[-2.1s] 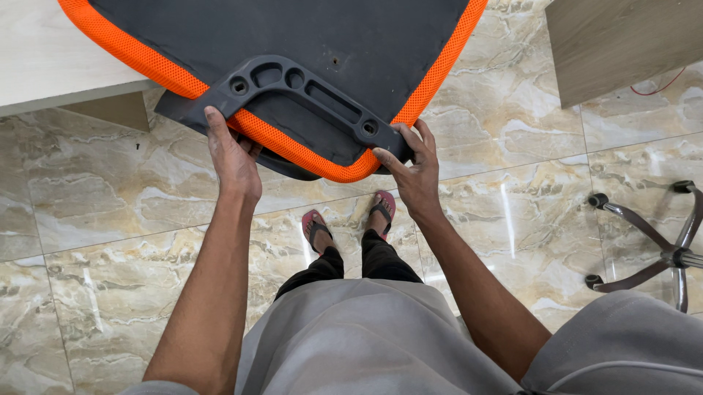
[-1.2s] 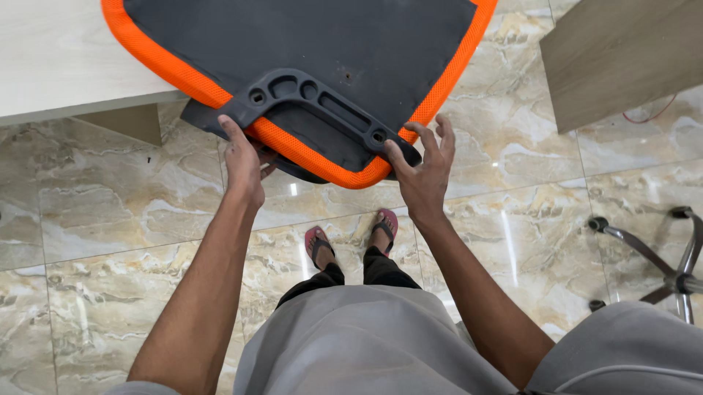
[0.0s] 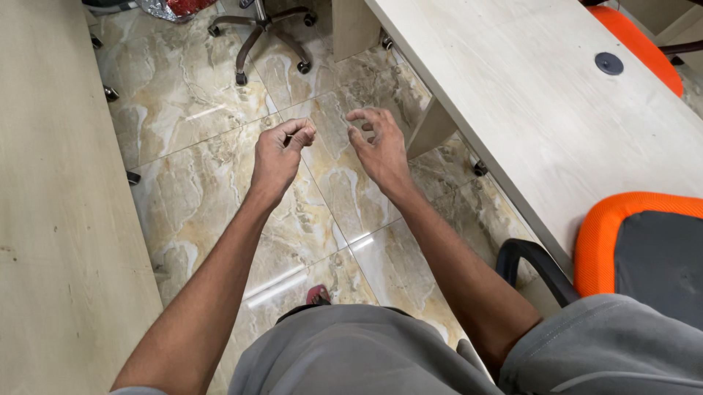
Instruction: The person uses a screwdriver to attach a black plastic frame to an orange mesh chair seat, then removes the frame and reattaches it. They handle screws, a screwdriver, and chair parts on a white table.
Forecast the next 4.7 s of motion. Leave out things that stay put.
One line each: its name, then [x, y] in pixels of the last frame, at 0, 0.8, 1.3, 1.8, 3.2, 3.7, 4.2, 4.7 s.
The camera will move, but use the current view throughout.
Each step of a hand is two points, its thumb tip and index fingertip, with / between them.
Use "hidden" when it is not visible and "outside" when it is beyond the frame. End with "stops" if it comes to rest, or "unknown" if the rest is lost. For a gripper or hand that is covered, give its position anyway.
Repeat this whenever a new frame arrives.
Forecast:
left hand: [310, 129]/[312, 134] outside outside outside outside outside outside outside
right hand: [351, 131]/[351, 117] outside outside outside outside outside outside outside

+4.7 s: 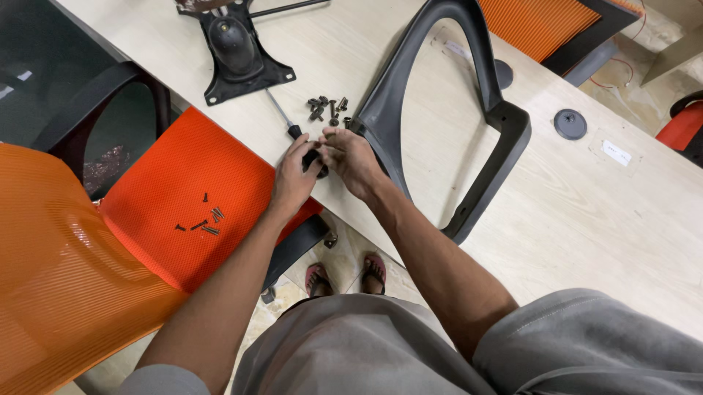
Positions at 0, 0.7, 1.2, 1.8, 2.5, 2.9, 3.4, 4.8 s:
dark metal screw: [333, 108] [334, 102] [334, 87] [322, 149] [306, 169] [356, 167] [498, 236] outside
left hand: [322, 160]/[318, 144] [328, 166]/[317, 136] [322, 160]/[312, 134] [311, 151]/[315, 145] [293, 167]/[294, 162] [351, 166]/[342, 162] [501, 251]/[483, 235] outside
right hand: [334, 139]/[326, 134] [338, 111]/[341, 103] [337, 82]/[339, 89] [320, 156]/[321, 155] [332, 158]/[322, 154] [375, 169]/[374, 170] [515, 247]/[509, 241] outside

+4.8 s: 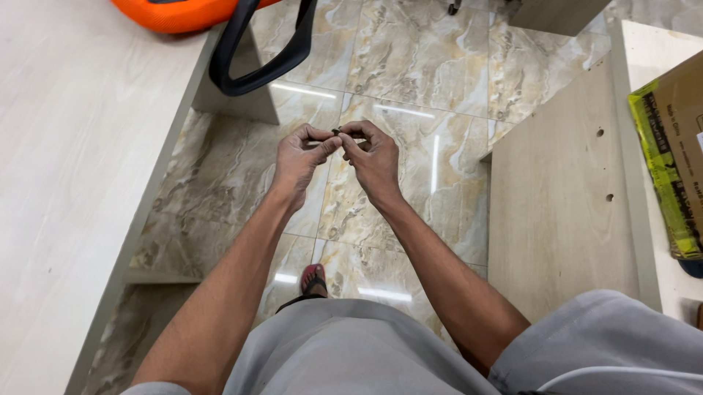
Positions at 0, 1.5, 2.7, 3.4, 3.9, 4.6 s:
black plastic armrest frame: [261, 68] [261, 68] outside outside outside outside
orange mesh chair seat with black underside: [181, 13] [181, 13] outside outside outside outside
dark metal screw: [336, 133] outside hidden hidden hidden hidden
left hand: [338, 137]/[330, 136] outside outside outside outside outside
right hand: [338, 133]/[339, 130] outside outside outside outside outside

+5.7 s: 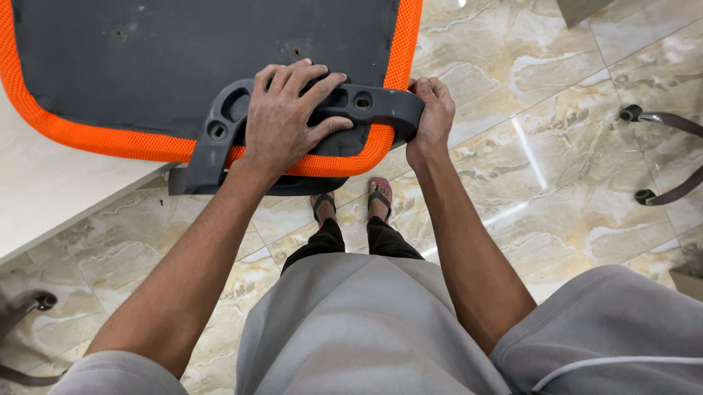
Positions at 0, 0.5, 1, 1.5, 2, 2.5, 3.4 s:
black plastic armrest frame: [319, 101] [289, 97] [286, 97] stops
orange mesh chair seat with black underside: [203, 60] [179, 54] stops
dark metal screw: hidden [431, 57] [348, 96] [343, 97] [342, 97] [341, 98] [351, 97]
left hand: [351, 128]/[339, 78] [345, 125]/[326, 78] [341, 124]/[322, 77] stops
right hand: [426, 77]/[420, 81] [419, 65]/[429, 61] [355, 102]/[355, 95] [347, 102]/[349, 92] [339, 99]/[360, 101] [339, 105]/[347, 94] [333, 103]/[363, 95]

